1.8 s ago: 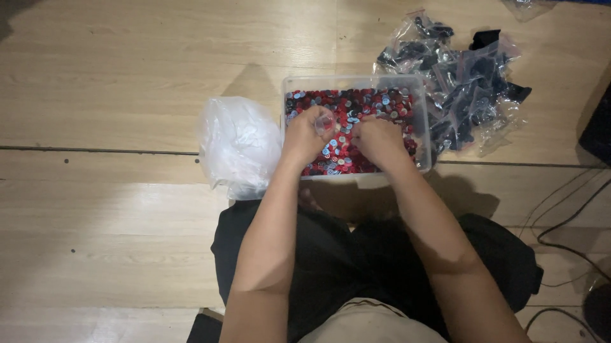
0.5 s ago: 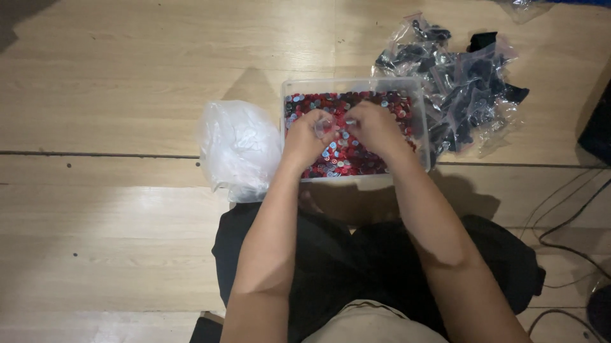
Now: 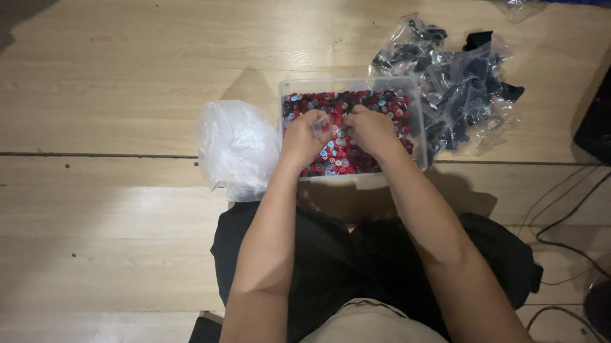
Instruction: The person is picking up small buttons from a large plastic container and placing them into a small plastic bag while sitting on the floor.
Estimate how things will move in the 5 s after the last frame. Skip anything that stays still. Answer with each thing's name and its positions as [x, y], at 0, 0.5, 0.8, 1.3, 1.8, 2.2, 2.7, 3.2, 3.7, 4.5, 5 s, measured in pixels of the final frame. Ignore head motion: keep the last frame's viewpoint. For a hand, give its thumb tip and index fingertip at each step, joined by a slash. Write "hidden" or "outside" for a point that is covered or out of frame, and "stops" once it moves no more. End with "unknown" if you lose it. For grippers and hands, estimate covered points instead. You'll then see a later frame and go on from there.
small clear zip bag with dark buttons: [320, 127] [320, 128] [308, 118] [308, 116] [312, 119] [322, 127] [317, 124] [317, 123] [312, 120] [320, 126] [309, 119]
left hand: [335, 133]/[330, 122] [336, 136]/[331, 122] [325, 120]/[318, 109] [326, 119]/[317, 108] [331, 125]/[324, 114] [336, 137]/[334, 123] [331, 131]/[326, 120] [330, 132]/[326, 120] [327, 123]/[322, 114] [334, 134]/[329, 121] [327, 123]/[320, 113]
right hand: [352, 132]/[346, 131] [336, 125]/[322, 121] [355, 132]/[355, 101] [383, 133]/[373, 127] [350, 147]/[348, 143] [337, 127]/[332, 124] [343, 132]/[343, 136] [351, 128]/[349, 125] [331, 124]/[327, 123] [332, 124]/[325, 118] [345, 152]/[337, 149]

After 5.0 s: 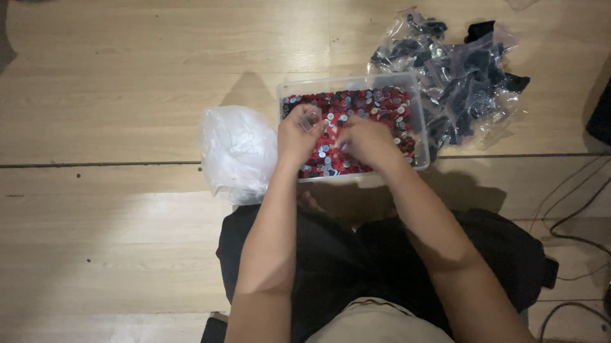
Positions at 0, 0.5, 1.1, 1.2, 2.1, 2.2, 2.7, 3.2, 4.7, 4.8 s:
small clear zip bag with dark buttons: [308, 120] [306, 119] [319, 127] [305, 117] [302, 115] [305, 116] [312, 122] [331, 129] [345, 149] [336, 140]
left hand: [326, 123]/[318, 114] [325, 122]/[318, 111] [336, 133]/[330, 116] [325, 119]/[317, 106] [321, 115]/[312, 104] [324, 118]/[315, 107] [327, 125]/[321, 114] [344, 136]/[340, 122] [355, 154]/[354, 135] [351, 145]/[345, 131]
right hand: [346, 151]/[338, 149] [330, 148]/[332, 147] [342, 119]/[332, 116] [368, 118]/[363, 106] [353, 117]/[351, 113] [351, 120]/[346, 116] [348, 124]/[344, 123] [364, 121]/[360, 113] [362, 145]/[358, 146] [365, 134]/[359, 133]

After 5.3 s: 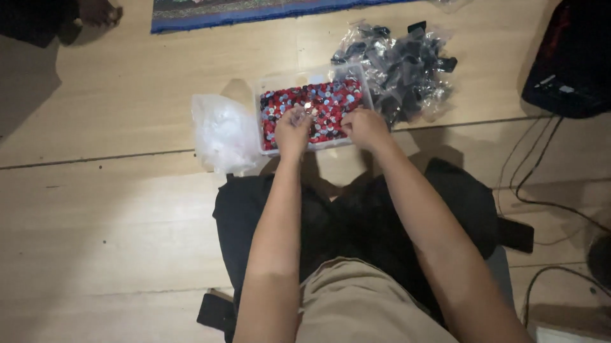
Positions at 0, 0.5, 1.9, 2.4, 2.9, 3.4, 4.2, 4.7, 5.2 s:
small clear zip bag with dark buttons: [299, 117] [295, 115] [322, 143] [333, 152] [331, 156] [313, 143] [329, 152] [326, 149] [332, 156]
clear plastic tub of buttons: [313, 109] [318, 108] [346, 159] stops
left hand: [312, 118]/[304, 112] [302, 110]/[299, 111] [337, 155]/[324, 137] [348, 165]/[344, 139] [353, 165]/[345, 144] [325, 145]/[322, 128] [342, 161]/[339, 140] [337, 158]/[334, 139] [345, 162]/[345, 145]
right hand: [346, 129]/[346, 131] [342, 131]/[341, 132] [358, 138]/[357, 138] [361, 141]/[356, 134] [339, 148]/[335, 149] [350, 141]/[348, 141] [356, 128]/[350, 129] [361, 139]/[359, 139] [342, 148]/[341, 149]

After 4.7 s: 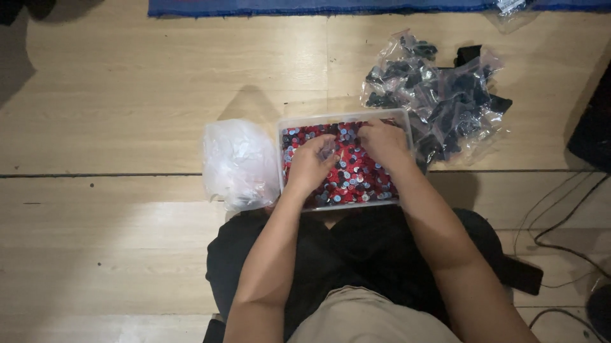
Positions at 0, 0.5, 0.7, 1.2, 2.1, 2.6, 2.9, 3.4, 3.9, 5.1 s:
small clear zip bag with dark buttons: [327, 150] [333, 158] [333, 158] [333, 152] [331, 155] [330, 157] [331, 157] [335, 162] [335, 163] [333, 158]
left hand: [338, 159]/[335, 139] [347, 165]/[348, 147] [344, 166]/[346, 144] [340, 162]/[343, 141] [341, 166]/[341, 146] [340, 167]/[341, 145] [342, 167]/[341, 147] [350, 174]/[349, 152] [349, 174]/[350, 152] [346, 169]/[344, 148]
right hand: [362, 139]/[359, 138] [346, 151]/[345, 152] [350, 148]/[341, 147] [352, 135]/[352, 138] [361, 136]/[356, 136] [358, 142]/[358, 140] [352, 146]/[357, 143] [348, 155]/[346, 154] [345, 155]/[341, 157] [360, 136]/[363, 139]

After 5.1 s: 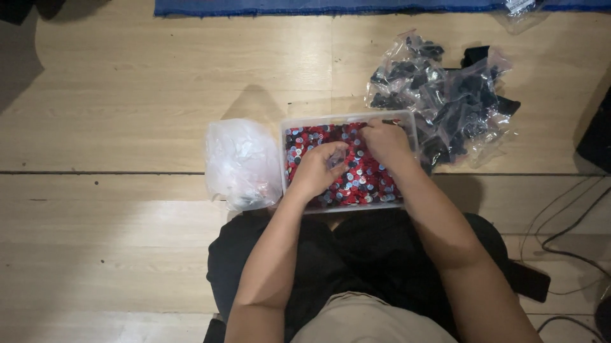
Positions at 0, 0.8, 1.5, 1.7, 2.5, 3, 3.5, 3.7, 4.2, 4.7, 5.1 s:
small clear zip bag with dark buttons: [336, 158] [336, 160] [336, 166] [339, 163] [344, 155] [342, 152] [424, 84] stops
small empty clear zip bag: hidden hidden hidden hidden hidden hidden hidden hidden hidden [206, 152] [247, 162]
left hand: [349, 170]/[348, 148] [349, 173]/[350, 146] [355, 178]/[356, 151] [348, 177]/[342, 126] [340, 153]/[345, 150] [341, 152]/[341, 150] [222, 157]/[220, 151] [262, 157]/[257, 149] [250, 144]/[249, 147] [183, 150]/[187, 142] [234, 157]/[232, 156]
right hand: [365, 136]/[367, 140] [355, 146]/[356, 148] [348, 164]/[350, 165] [340, 164]/[338, 153] [349, 152]/[348, 152] [342, 154]/[347, 158] [427, 98]/[433, 85] [393, 115]/[394, 102] [368, 133]/[365, 129] [361, 138]/[360, 134] [339, 156]/[334, 149]

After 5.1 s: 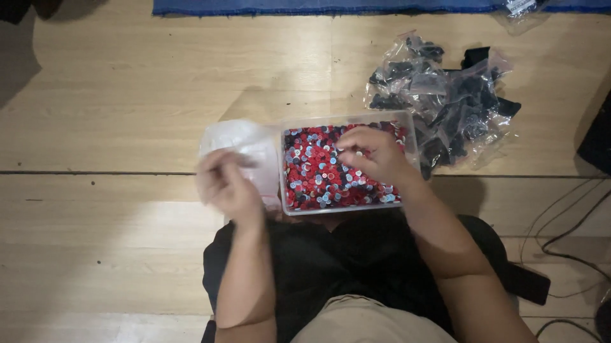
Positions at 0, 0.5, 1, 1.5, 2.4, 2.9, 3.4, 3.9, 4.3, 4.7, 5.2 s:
small empty clear zip bag: [244, 162] [337, 138] [335, 136] [341, 157] [344, 165] [344, 168] [344, 160] [337, 160] [332, 172] [308, 152] [313, 157]
left hand: [231, 157]/[229, 156] [298, 169]/[294, 135] [225, 152]/[214, 139] [338, 161]/[343, 159] [341, 170]/[340, 173] [343, 174]/[336, 169] [336, 162]/[335, 156] [332, 166]/[324, 162] [343, 191]/[342, 154] [317, 164]/[313, 142] [322, 167]/[319, 144]
right hand: [338, 156]/[334, 149] [352, 137]/[348, 132] [350, 137]/[344, 131] [347, 167]/[343, 162] [348, 160]/[347, 159] [346, 175]/[347, 177] [356, 149]/[350, 151] [349, 166]/[348, 165] [339, 174]/[344, 176] [336, 175]/[337, 175] [347, 168]/[350, 171]

